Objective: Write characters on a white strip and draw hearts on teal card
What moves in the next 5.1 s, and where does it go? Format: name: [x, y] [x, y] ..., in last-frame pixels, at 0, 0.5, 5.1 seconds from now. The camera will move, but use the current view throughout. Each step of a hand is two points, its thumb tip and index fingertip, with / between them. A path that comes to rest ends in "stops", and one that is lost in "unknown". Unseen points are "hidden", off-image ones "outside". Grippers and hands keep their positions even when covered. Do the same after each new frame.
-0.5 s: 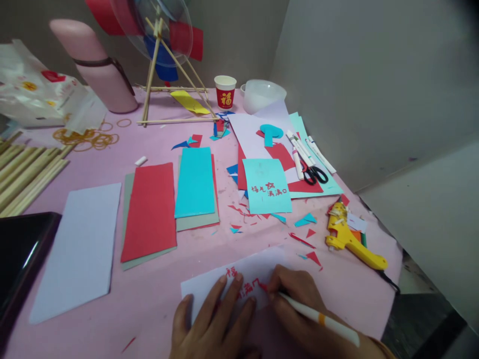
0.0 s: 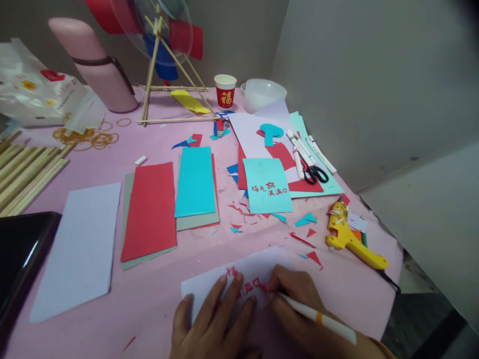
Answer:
white paper strip: hidden [239, 287] [258, 164]
white marker with red tip: [309, 314] [326, 295] [255, 270]
right hand: [278, 296]/[275, 304] [288, 268]/[289, 275] [238, 256]/[235, 265]

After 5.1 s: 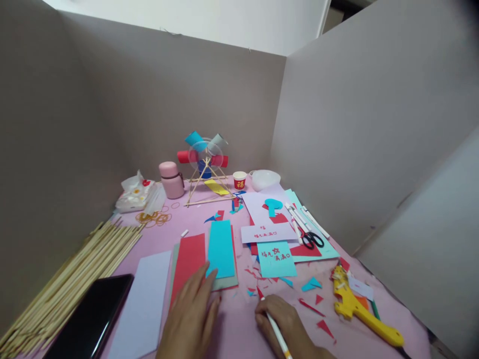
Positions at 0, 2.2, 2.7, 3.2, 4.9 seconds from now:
teal rectangular card: [221, 249] [259, 355] outside stops
white marker with red tip: [275, 330] [289, 340] [289, 343] [291, 344] [309, 337]
right hand: [261, 314]/[259, 323] [269, 314]/[275, 319] [268, 321]/[272, 325] [264, 328]/[270, 328] [293, 319]/[294, 317]

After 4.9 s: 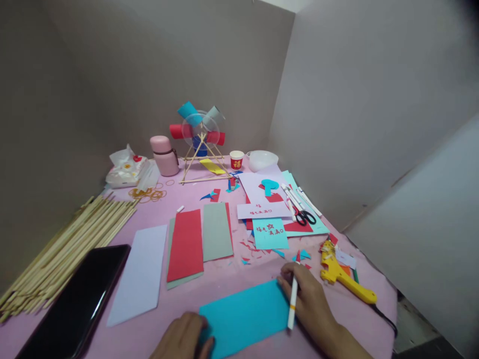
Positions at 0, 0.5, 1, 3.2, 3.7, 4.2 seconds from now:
teal rectangular card: [245, 316] [243, 306] [251, 313] hidden hidden [244, 320]
white marker with red tip: [293, 296] [274, 300] [319, 321] [286, 323] [273, 323] [273, 326]
right hand: [280, 282]/[281, 281] [263, 316]/[264, 311] [297, 298]/[282, 287] [256, 299]/[259, 302] [246, 316]/[250, 318] [244, 317]/[250, 320]

